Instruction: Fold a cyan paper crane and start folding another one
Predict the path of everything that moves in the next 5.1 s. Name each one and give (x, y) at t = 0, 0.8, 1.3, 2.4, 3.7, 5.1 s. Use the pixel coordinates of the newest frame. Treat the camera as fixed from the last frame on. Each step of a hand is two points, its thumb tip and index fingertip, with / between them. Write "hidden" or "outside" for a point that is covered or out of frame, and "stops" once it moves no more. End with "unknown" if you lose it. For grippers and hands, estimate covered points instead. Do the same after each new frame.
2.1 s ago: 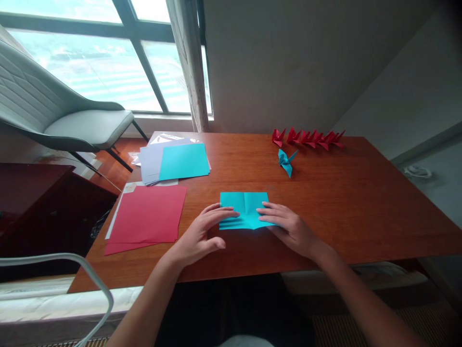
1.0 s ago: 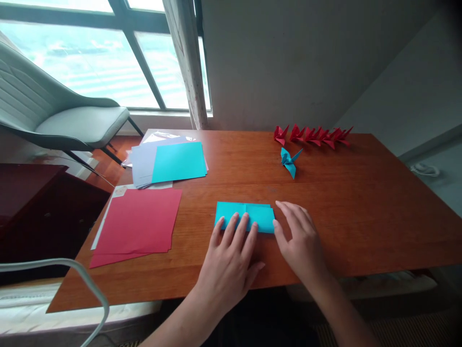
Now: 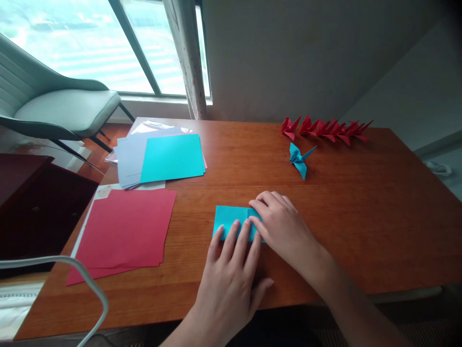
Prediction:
left hand: (272, 276)/(262, 233) (269, 275)/(261, 236) (269, 276)/(261, 235) (270, 272)/(261, 233) (269, 271)/(261, 233) (260, 262)/(256, 233)
right hand: (253, 215)/(250, 210) (250, 212)/(250, 212) (250, 213)/(249, 213) (279, 216)/(279, 219) (279, 216)/(273, 210) (264, 248)/(254, 233)

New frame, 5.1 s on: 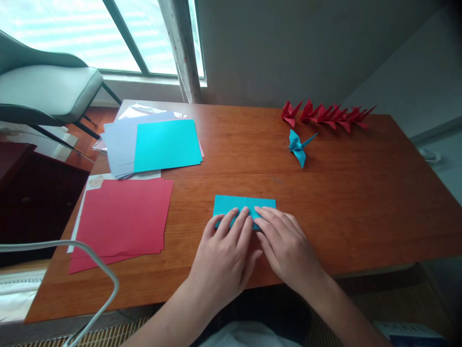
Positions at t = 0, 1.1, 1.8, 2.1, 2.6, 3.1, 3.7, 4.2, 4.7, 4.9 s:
left hand: (258, 247)/(255, 220) (236, 230)/(248, 221) (242, 228)/(248, 226) (244, 228)/(248, 226) (249, 226)/(251, 225) (233, 231)/(248, 222) (240, 257)/(246, 230) (258, 275)/(248, 230) (231, 268)/(229, 234) (217, 263)/(213, 232)
right hand: (262, 233)/(253, 220) (257, 238)/(247, 224) (277, 246)/(263, 230) (299, 248)/(284, 228) (270, 246)/(255, 229) (272, 247)/(255, 229) (265, 247)/(249, 230) (281, 250)/(269, 228) (289, 251)/(275, 228) (289, 252)/(274, 229)

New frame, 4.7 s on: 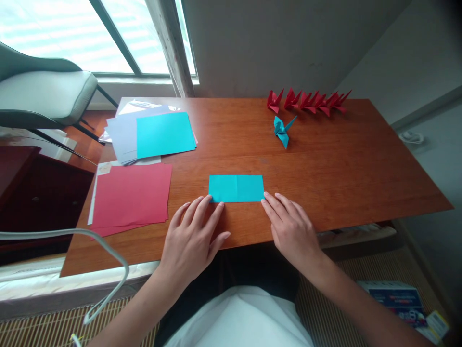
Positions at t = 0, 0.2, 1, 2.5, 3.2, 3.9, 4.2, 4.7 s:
cyan origami paper sheet: (237, 188) (236, 188) (237, 189) (236, 191) (246, 205) (237, 221) (241, 241) (241, 241)
left hand: (225, 231)/(222, 205) (212, 228)/(207, 204) (263, 240)/(254, 206) (230, 236)/(222, 206) (234, 226)/(233, 211) (226, 216)/(225, 217) (237, 224)/(237, 229) (234, 225)/(237, 232)
right hand: (274, 217)/(261, 200) (274, 218)/(261, 200) (273, 218)/(261, 200) (234, 202)/(237, 179) (251, 205)/(248, 207) (248, 222)/(250, 229) (260, 207)/(259, 200) (256, 217)/(251, 222)

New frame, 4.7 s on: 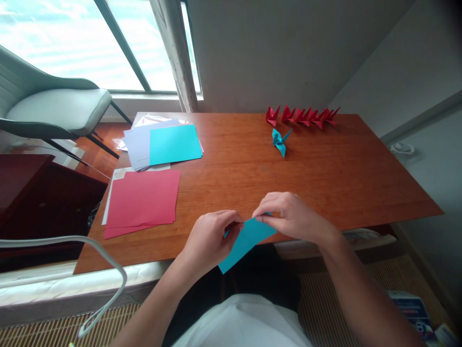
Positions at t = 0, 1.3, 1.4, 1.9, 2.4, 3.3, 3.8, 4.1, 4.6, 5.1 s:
cyan origami paper sheet: (244, 240) (262, 211) (265, 211) (254, 200) (252, 212) (255, 237) (250, 233) (248, 240) (242, 239) (248, 228)
left hand: (238, 225)/(240, 232) (258, 233)/(256, 194) (260, 231)/(257, 193) (251, 206)/(248, 189) (230, 207)/(239, 208) (229, 215)/(240, 224) (235, 222)/(242, 216) (237, 224)/(240, 229) (241, 225)/(239, 236) (222, 206)/(215, 220)
right hand: (257, 218)/(253, 223) (275, 187)/(265, 182) (276, 181)/(263, 176) (260, 208)/(251, 194) (271, 205)/(263, 205) (270, 210)/(272, 225) (249, 219)/(246, 225) (249, 223)/(247, 229) (260, 216)/(260, 223) (273, 208)/(275, 214)

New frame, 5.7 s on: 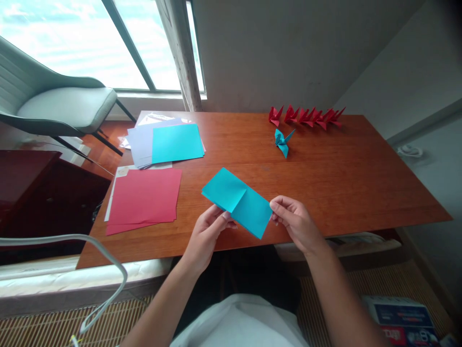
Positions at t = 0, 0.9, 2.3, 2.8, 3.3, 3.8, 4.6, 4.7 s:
cyan origami paper sheet: (238, 201) (239, 204) (242, 212) (243, 212) (269, 177) (245, 203) stops
left hand: (232, 212)/(235, 210) (233, 213)/(228, 228) (223, 206)/(229, 203) (224, 205)/(228, 205) (217, 198)/(218, 193) (231, 216)/(239, 204) (238, 243)/(243, 206) (236, 237)/(241, 207)
right hand: (270, 203)/(270, 213) (251, 217)/(242, 198) (259, 200)/(253, 200) (261, 200)/(256, 199) (290, 188)/(285, 180) (265, 225)/(247, 218) (259, 227)/(244, 212) (261, 225)/(245, 213)

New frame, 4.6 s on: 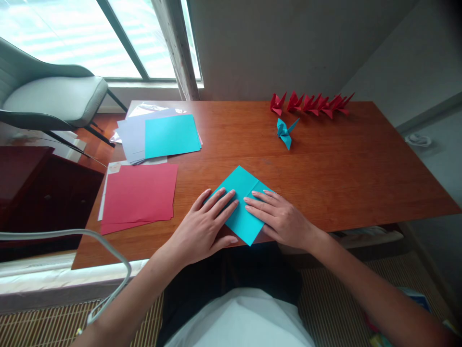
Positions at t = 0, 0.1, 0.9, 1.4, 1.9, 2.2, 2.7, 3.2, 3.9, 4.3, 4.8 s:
cyan origami paper sheet: (242, 201) (243, 201) (242, 198) (243, 191) stops
left hand: (239, 241)/(243, 202) (236, 235)/(241, 203) (223, 218)/(229, 215) (219, 204)/(223, 202) (246, 219)/(254, 194) (266, 229)/(261, 197) (271, 226)/(262, 192) (270, 224)/(260, 195) (269, 223)/(260, 196) unknown
right hand: (260, 223)/(244, 209) (262, 221)/(245, 209) (269, 216)/(256, 212) (270, 197)/(266, 197) (264, 190)/(259, 185) (266, 190)/(262, 183) (267, 178)/(254, 175) (249, 181)/(238, 178) stops

